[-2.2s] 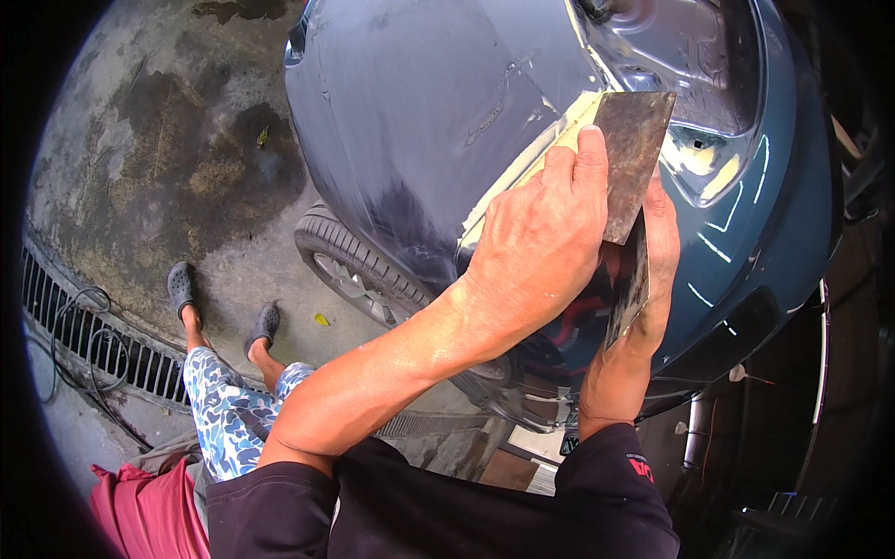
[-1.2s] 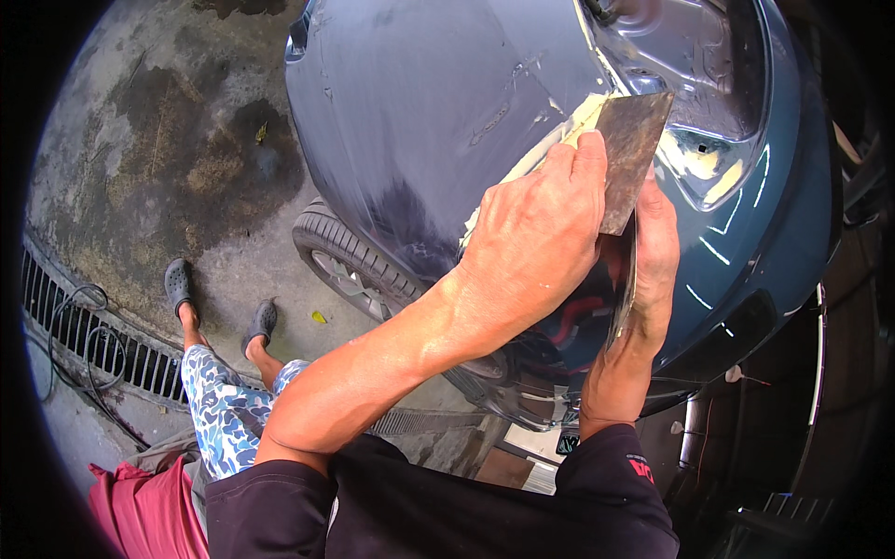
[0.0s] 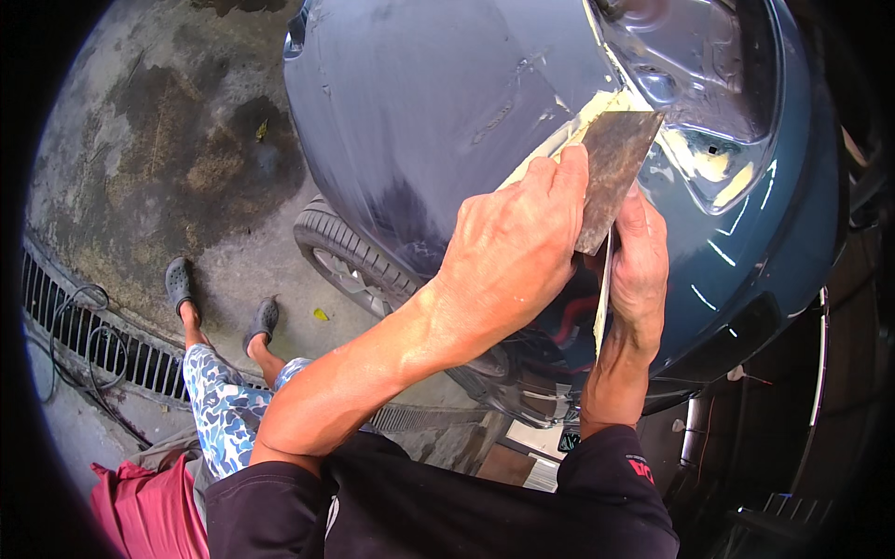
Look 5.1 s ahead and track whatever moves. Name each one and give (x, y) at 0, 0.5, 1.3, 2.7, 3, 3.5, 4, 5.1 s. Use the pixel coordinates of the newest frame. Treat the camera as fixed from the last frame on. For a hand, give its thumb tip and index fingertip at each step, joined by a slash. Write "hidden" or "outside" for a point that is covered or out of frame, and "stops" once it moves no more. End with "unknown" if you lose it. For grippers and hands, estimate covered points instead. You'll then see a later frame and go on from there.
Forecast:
dark metal putty scraper: (604, 176) (584, 190) (564, 209) (518, 240) (519, 243) (513, 252) (503, 256) (490, 265)
putty-smeared metal scraper: (604, 293) (585, 302) (561, 315) (519, 327) (519, 329) (514, 334) (505, 335) (491, 342)
left hand: (562, 216)/(581, 153) (543, 233)/(560, 165) (532, 254)/(540, 184) (491, 268)/(500, 218) (490, 279)/(496, 222) (487, 289)/(491, 229) (479, 291)/(482, 235) (464, 292)/(470, 245)
right hand: (636, 174)/(580, 177) (611, 190)/(567, 173) (584, 213)/(557, 181) (532, 244)/(522, 209) (532, 247)/(520, 211) (525, 253)/(515, 220) (514, 258)/(506, 223) (492, 272)/(494, 233)

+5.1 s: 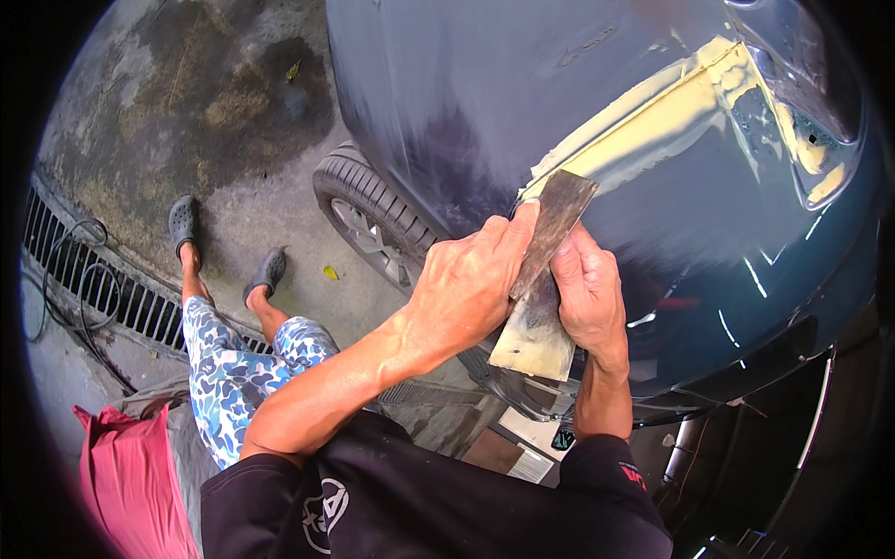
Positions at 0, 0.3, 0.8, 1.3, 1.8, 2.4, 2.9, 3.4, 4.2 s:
dark metal putty scraper: (550, 229) (543, 233) (534, 237) (489, 264) (606, 50) (685, 2) (666, 29) (631, 59) (578, 116)
putty-smeared metal scraper: (537, 326) (531, 329) (523, 331) (502, 345) (513, 261) (561, 188) (553, 228) (531, 252) (502, 285)
left hand: (511, 259)/(529, 200) (506, 261)/(523, 204) (497, 266)/(514, 208) (466, 292)/(483, 235) (629, 106)/(617, 75) (702, 43)/(676, 34) (648, 84)/(660, 65) (603, 124)/(618, 95) (552, 167)/(559, 141)
right hand: (554, 237)/(557, 192) (546, 242)/(550, 196) (535, 246)/(539, 207) (510, 272)/(519, 222) (610, 154)/(661, 100) (691, 82)/(693, 62) (666, 113)/(676, 78) (632, 140)/(644, 96) (568, 183)/(606, 131)

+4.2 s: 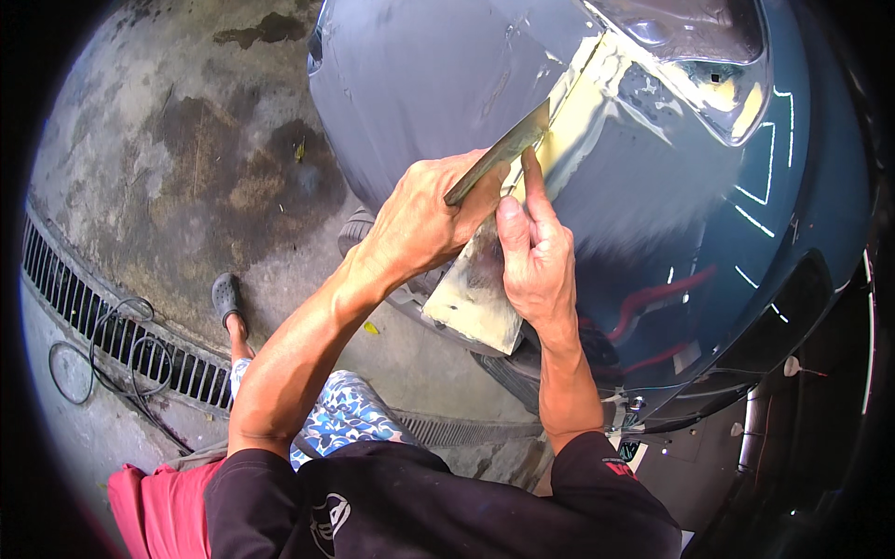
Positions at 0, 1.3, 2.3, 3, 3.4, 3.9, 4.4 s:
dark metal putty scraper: (499, 151) (515, 78) (496, 137) (479, 187) (469, 208) (461, 231) (454, 245)
putty-smeared metal scraper: (478, 286) (481, 239) (478, 271) (468, 301) (463, 312) (460, 325) (457, 335)
left hand: (490, 193)/(492, 173) (513, 124)/(527, 104) (491, 174)/(498, 152) (474, 214)/(484, 189) (464, 231)/(475, 203) (454, 251)/(462, 222) (451, 265)/(457, 238)
right hand: (502, 201)/(533, 152) (524, 140)/(560, 93) (506, 184)/(539, 136) (488, 225)/(515, 176) (480, 241)/(505, 195) (473, 260)/(493, 216) (468, 271)/(487, 229)

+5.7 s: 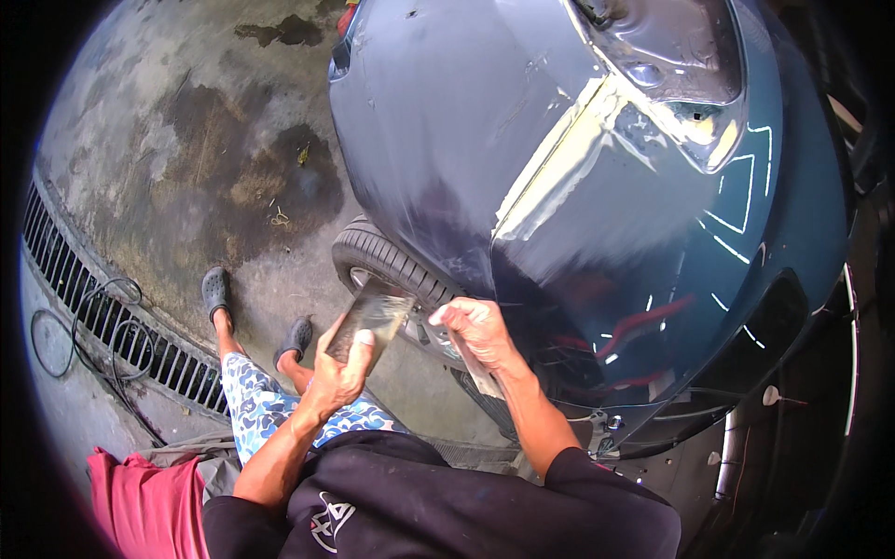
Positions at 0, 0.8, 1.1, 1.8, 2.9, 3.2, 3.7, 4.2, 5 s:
dark metal putty scraper: (371, 323) (425, 319) (361, 244) (301, 289) (550, 126) (549, 126) (533, 162) (448, 227) (239, 268)
putty-smeared metal scraper: (474, 365) (482, 369) (465, 399) (409, 312) (438, 354) (439, 354) (437, 355) (438, 356) (261, 310)
left hand: (366, 334)/(369, 322) (422, 331)/(422, 317) (366, 279)/(367, 254) (302, 260)/(285, 215) (558, 144)/(541, 117) (555, 143)/(539, 122) (528, 176)/(515, 159) (446, 239)/(440, 222) (196, 236)/(234, 233)
right hand: (442, 315)/(431, 309) (459, 291)/(447, 287) (437, 323)/(422, 323) (415, 321)/(406, 307) (442, 356)/(436, 345) (448, 355)/(438, 351) (447, 354)/(436, 347) (445, 354)/(436, 346) (260, 334)/(246, 292)

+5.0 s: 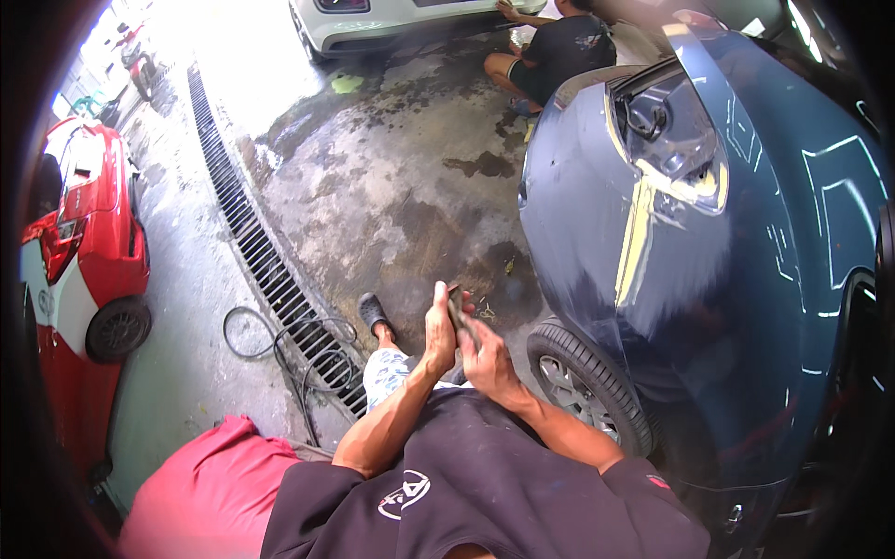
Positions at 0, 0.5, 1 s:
dark metal putty scraper: (456, 307) (333, 195) hidden
putty-smeared metal scraper: (466, 323) (337, 183) (288, 100)
left hand: (435, 282)/(456, 291) (314, 170)/(344, 183) (271, 108)/(289, 117)
right hand: (461, 333)/(459, 313) (334, 195)/(337, 181) (285, 103)/(291, 99)

